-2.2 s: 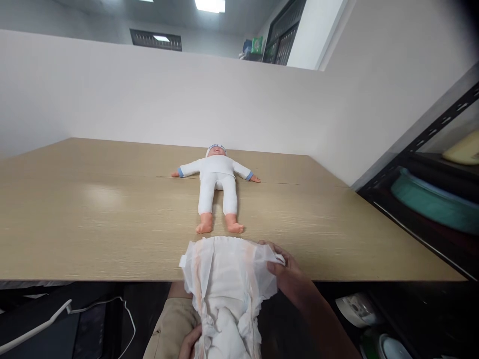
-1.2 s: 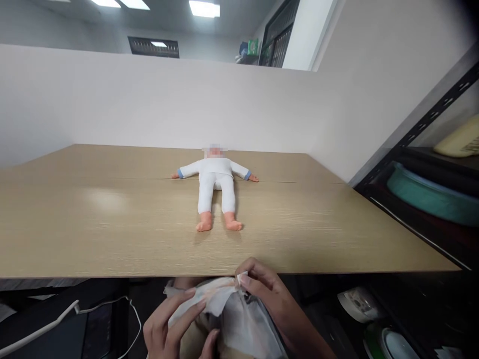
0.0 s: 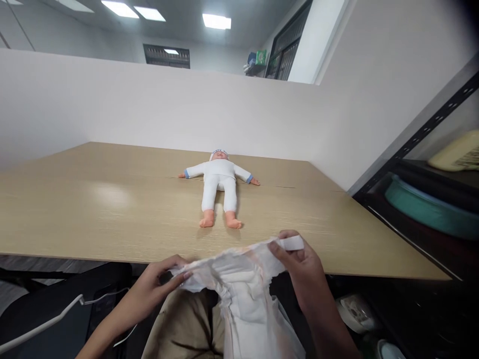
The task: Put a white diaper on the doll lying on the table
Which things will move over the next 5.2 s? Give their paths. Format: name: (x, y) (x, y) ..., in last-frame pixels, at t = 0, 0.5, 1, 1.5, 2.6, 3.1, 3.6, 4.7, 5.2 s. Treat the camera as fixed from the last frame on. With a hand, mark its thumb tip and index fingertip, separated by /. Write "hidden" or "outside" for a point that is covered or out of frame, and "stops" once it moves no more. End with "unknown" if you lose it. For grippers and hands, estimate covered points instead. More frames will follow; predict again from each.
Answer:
white diaper: (243, 294) (219, 269) (213, 263) (213, 255) (216, 214) (217, 200) (217, 200) (219, 191) (220, 175)
baby doll in white outfit: (220, 176) (220, 176) (220, 176) (220, 171) (219, 159) (216, 161) (220, 169) (219, 179) (219, 179)
left hand: (191, 270)/(192, 275) (201, 221)/(192, 228) (197, 213)/(211, 202) (222, 214)/(232, 213) (226, 166)/(232, 156) (229, 174)/(235, 165) (203, 197)/(206, 192) (208, 185)/(208, 188) (216, 160)/(211, 165)
right hand: (269, 238)/(276, 237) (221, 242)/(216, 225) (218, 248)/(209, 228) (207, 254)/(207, 227) unknown

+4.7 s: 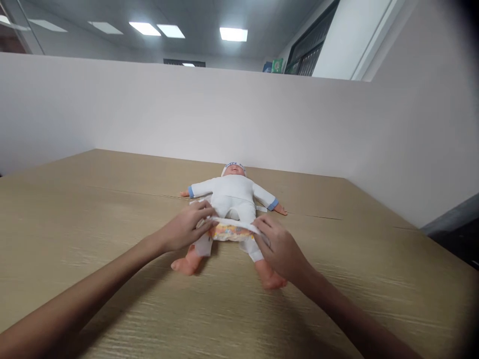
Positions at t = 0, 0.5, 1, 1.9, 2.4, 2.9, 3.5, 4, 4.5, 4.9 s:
white diaper: (232, 230) (233, 199) (231, 224) (230, 232) (230, 235) (231, 236) (229, 236) (228, 224) (228, 230) (229, 230)
left hand: (216, 221)/(216, 225) (229, 179)/(222, 185) (228, 193)/(212, 204) (258, 222)/(252, 211) (256, 228)/(253, 212) (251, 225)/(253, 209) (257, 224)/(254, 199) (193, 214)/(188, 213) (193, 218)/(187, 218) (194, 206)/(192, 204)

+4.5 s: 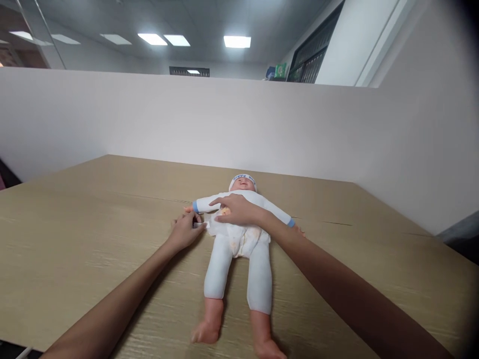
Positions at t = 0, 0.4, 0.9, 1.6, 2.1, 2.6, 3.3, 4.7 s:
left hand: (205, 223)/(199, 223) (206, 211)/(203, 209) (221, 206)/(218, 202) (230, 215)/(230, 205) (230, 214)/(227, 205) (230, 215)/(226, 205) (229, 217)/(235, 209) (237, 253)/(228, 257)
right hand: (217, 217)/(211, 206) (219, 216)/(212, 225) (225, 205)/(226, 213) (232, 210)/(240, 217) (231, 209)/(237, 214) (233, 205)/(237, 206) (237, 208)/(239, 203) (247, 264)/(247, 259)

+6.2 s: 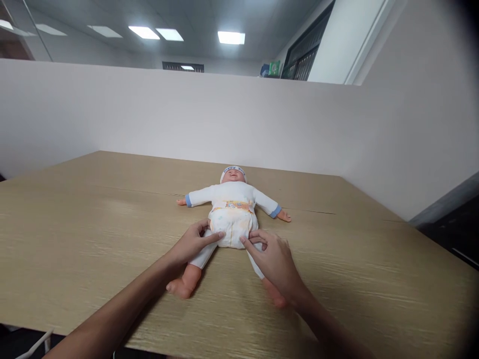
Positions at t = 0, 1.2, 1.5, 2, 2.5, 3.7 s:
white diaper: (233, 224) (232, 223) (234, 223) (235, 224) (239, 234) outside
left hand: (226, 232)/(223, 229) (221, 221)/(220, 223) (220, 221)/(214, 223) (233, 209)/(230, 204) (258, 218)/(250, 209) (221, 187)/(221, 189)
right hand: (242, 236)/(246, 242) (243, 234)/(247, 240) (245, 236)/(249, 237) (256, 205)/(263, 216) (256, 204)/(261, 214) (264, 197)/(258, 198)

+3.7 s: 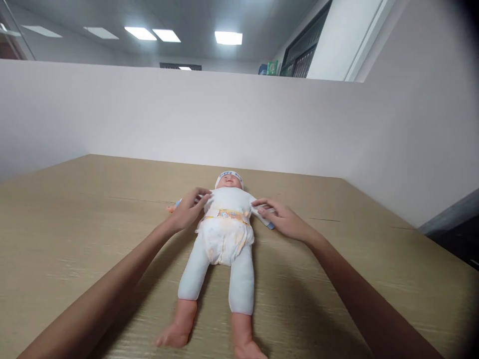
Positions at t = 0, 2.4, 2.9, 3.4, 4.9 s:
baby doll in white outfit: (227, 215) outside outside outside outside
left hand: (211, 194)/(213, 195) outside outside outside outside
right hand: (260, 206)/(254, 205) outside outside unknown

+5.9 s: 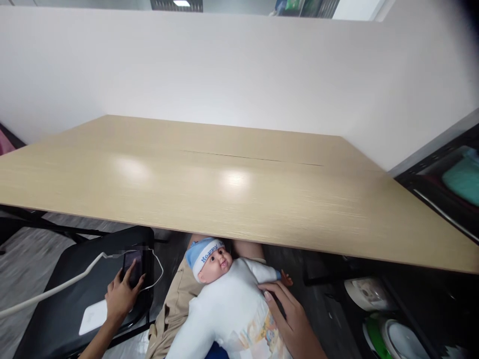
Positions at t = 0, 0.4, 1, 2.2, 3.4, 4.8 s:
left hand: (141, 272)/(132, 261) (142, 269)/(121, 263) (142, 270)/(121, 264) (143, 272)/(131, 260) (143, 274)/(138, 260) (144, 271)/(120, 272)

